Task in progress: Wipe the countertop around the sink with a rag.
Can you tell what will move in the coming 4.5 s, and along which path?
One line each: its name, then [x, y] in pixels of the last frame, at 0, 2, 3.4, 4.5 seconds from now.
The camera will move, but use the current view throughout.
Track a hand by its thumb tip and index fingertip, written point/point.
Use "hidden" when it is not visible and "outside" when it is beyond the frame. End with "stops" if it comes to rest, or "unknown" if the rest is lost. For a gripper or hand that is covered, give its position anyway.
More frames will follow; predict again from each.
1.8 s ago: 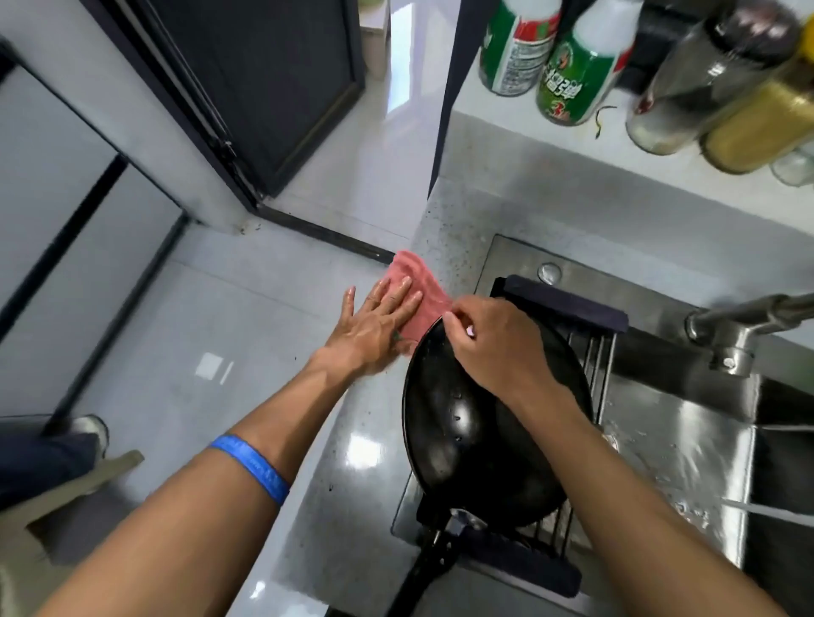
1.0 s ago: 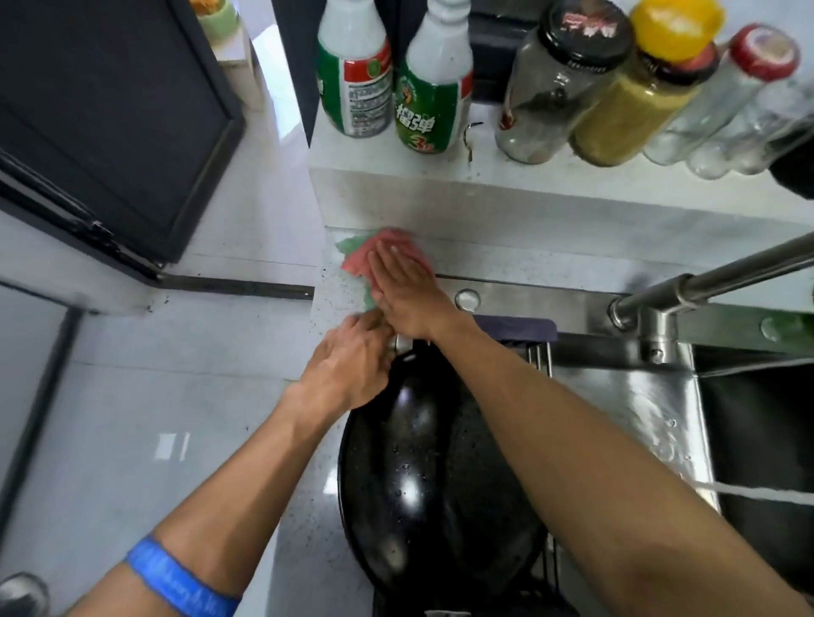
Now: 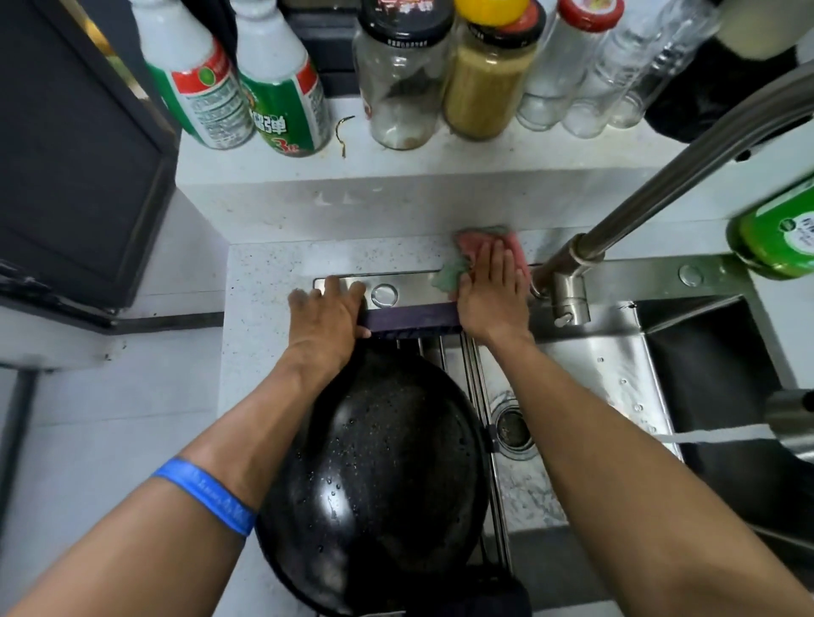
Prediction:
pink and green rag: [486, 256] [707, 472] [753, 508] outside
left hand: [366, 325]/[356, 279] [661, 435]/[724, 443] [781, 510]/[710, 492] outside
right hand: [467, 274]/[490, 245] [666, 460]/[671, 434] outside/[745, 457] outside

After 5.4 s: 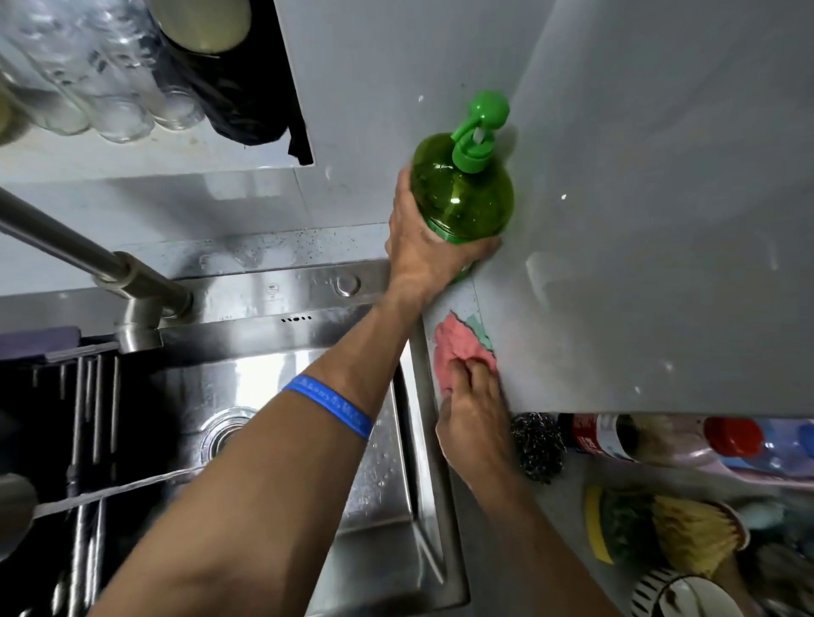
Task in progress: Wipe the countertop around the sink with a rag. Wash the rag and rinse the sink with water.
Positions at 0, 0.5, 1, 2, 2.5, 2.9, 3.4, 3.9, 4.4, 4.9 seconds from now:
pink and green rag: [463, 350] [461, 349] [453, 313] [278, 273] [261, 268] [395, 261] [455, 320] [460, 398] [461, 444] [323, 494]
green dish soap pump bottle: [460, 193] [463, 198] [349, 324] [295, 460] [306, 461] [309, 425] [336, 331] [442, 198] [439, 208] [439, 208]
steel wool scrubber: [538, 445] [538, 445] [538, 445] [538, 445] [538, 445] [538, 445] [538, 445] [538, 445] [526, 439] [465, 381]
left hand: [504, 241]/[417, 168] [492, 250]/[427, 160] [388, 373]/[300, 289] [323, 503]/[249, 427] [334, 504]/[263, 430] [346, 464]/[274, 393] [385, 376]/[291, 296] [480, 248]/[391, 170] [454, 445]/[425, 431] [299, 505]/[293, 526]
right hand: [451, 407]/[456, 370] [446, 403]/[454, 369] [442, 347]/[441, 323] [236, 300]/[224, 264] [228, 284]/[213, 256] [353, 266]/[354, 232] [419, 326]/[446, 290] [428, 424]/[449, 369] [525, 465]/[524, 436] [461, 414]/[471, 381]

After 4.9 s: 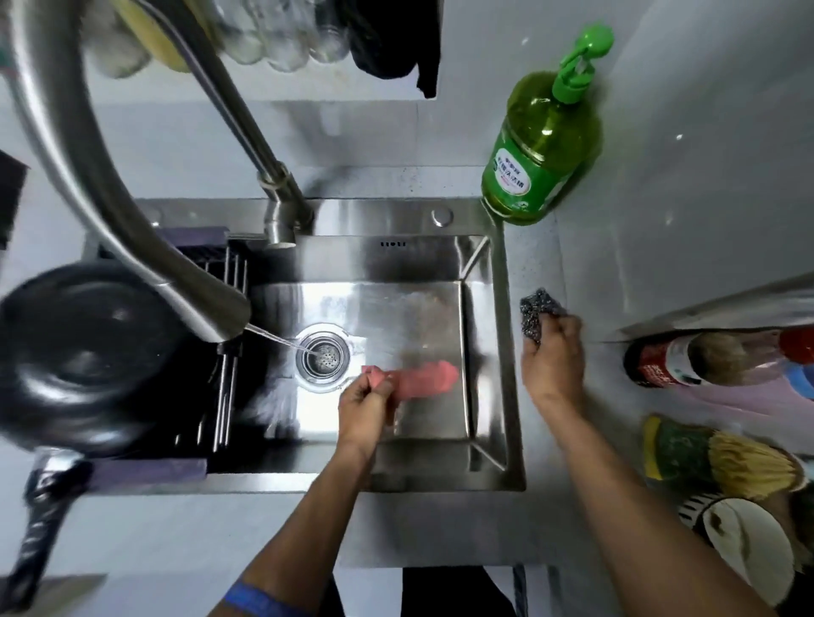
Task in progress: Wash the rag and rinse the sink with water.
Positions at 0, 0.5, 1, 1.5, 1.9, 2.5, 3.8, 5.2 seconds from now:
pink and green rag: [413, 380] [291, 393] [285, 379] [334, 352] [319, 351] [313, 301] [307, 311] [321, 375]
steel wool scrubber: [541, 314] [547, 263] stops
steel faucet with pull-out spray head: [207, 305] [207, 305] [318, 284] [294, 289] stops
left hand: [393, 385]/[388, 399] [288, 377]/[292, 391] [308, 350]/[310, 362] [238, 228]/[233, 219] [266, 294]/[277, 296] [330, 316]/[334, 305] [321, 313]/[334, 317] [321, 360]/[344, 358]
right hand: [534, 339]/[547, 313] [191, 365]/[196, 266] [340, 310]/[337, 277] [345, 329]/[342, 323] [327, 338]/[329, 322] [324, 311]/[330, 318] [325, 317]/[318, 321] [347, 330]/[344, 353]

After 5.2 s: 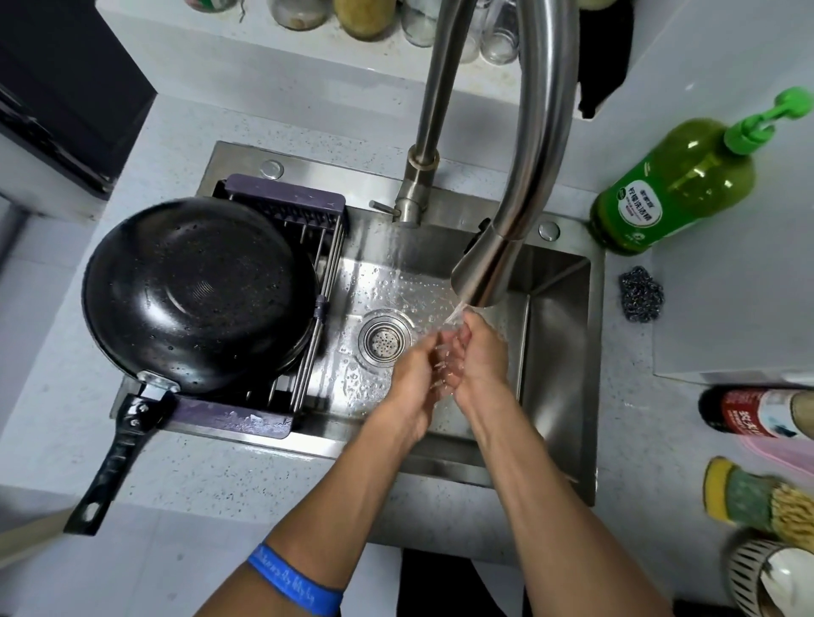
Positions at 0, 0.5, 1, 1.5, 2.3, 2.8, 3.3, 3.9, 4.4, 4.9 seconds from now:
pink and green rag: [448, 356] [529, 383] [594, 347] [633, 368] [626, 413] [642, 403] [639, 360] [619, 371] stops
steel faucet with pull-out spray head: [485, 268] [485, 268] [485, 268] [485, 268] [485, 268] [485, 268] [485, 268] [474, 268] [531, 244] [567, 249]
left hand: [439, 343]/[464, 345] [516, 367]/[500, 383] [595, 327]/[600, 340] [611, 299]/[609, 279] [575, 392]/[611, 371] [633, 342]/[646, 336] [533, 406]/[538, 398] [339, 438]/[343, 421] [274, 465]/[293, 439] [272, 471]/[301, 432]
right hand: [465, 319]/[469, 340] [551, 367]/[548, 364] [552, 378]/[550, 357] [672, 376]/[663, 386] [640, 425]/[646, 410] [658, 433]/[653, 432] [591, 384]/[608, 345] [454, 242]/[463, 266] [508, 227]/[508, 224] [551, 249]/[553, 256]

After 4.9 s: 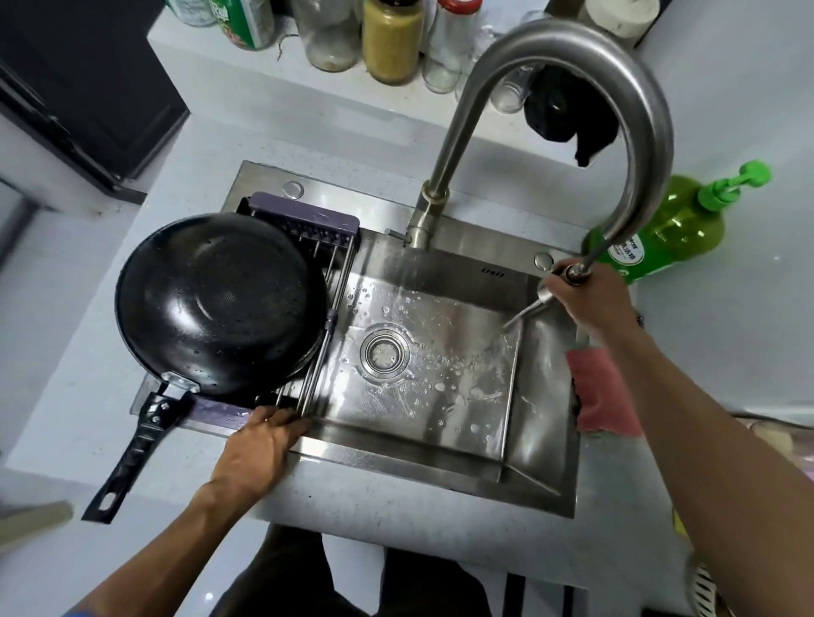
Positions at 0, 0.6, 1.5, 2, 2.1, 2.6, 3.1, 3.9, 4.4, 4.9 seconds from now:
steel faucet with pull-out spray head: [560, 282] [551, 347] [519, 380] [435, 368] [427, 361] [411, 300] [427, 299] [425, 321] [421, 320] [418, 320]
left hand: [280, 471]/[308, 435] [293, 440]/[313, 415] [295, 446]/[312, 423] [296, 446]/[313, 424] [296, 444]/[312, 422] [295, 449]/[313, 420] [294, 444]/[313, 420] stops
right hand: [545, 282]/[547, 288] [534, 331]/[552, 349] [502, 371]/[514, 385] [421, 357]/[427, 367] [413, 349]/[415, 353] [401, 295]/[400, 287] [415, 297]/[416, 289] [407, 312]/[417, 329] [404, 314]/[410, 327] [403, 315]/[407, 330]

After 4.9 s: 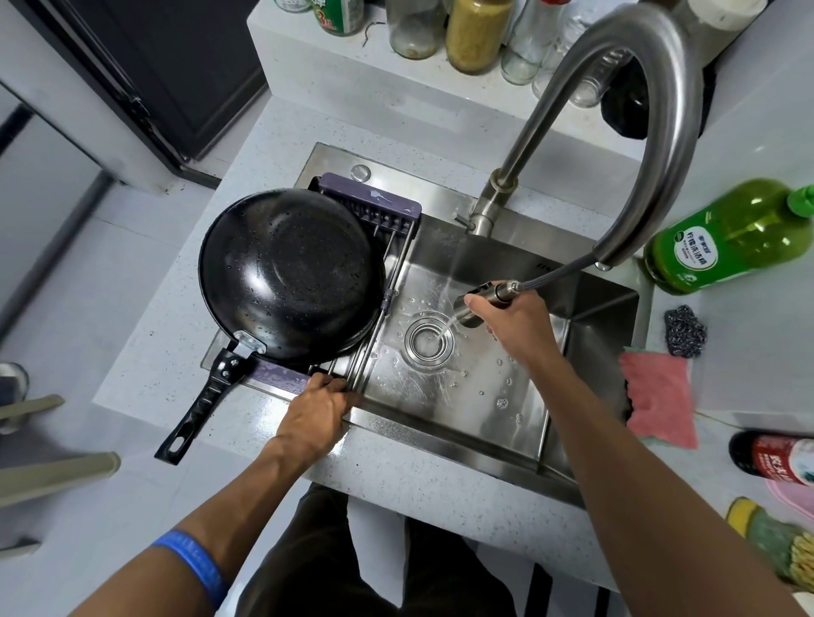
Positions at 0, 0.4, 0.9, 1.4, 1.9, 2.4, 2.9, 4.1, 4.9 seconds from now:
steel faucet with pull-out spray head: [480, 304] [479, 306] [482, 307] [458, 290] [459, 273] [528, 271] [585, 299] [484, 322] [486, 307]
right hand: [467, 297]/[470, 311] [468, 299]/[469, 311] [471, 299]/[473, 316] [450, 283]/[451, 287] [450, 268]/[450, 274] [516, 268]/[523, 267] [568, 304]/[580, 308] [471, 315]/[475, 334] [472, 303]/[472, 322]

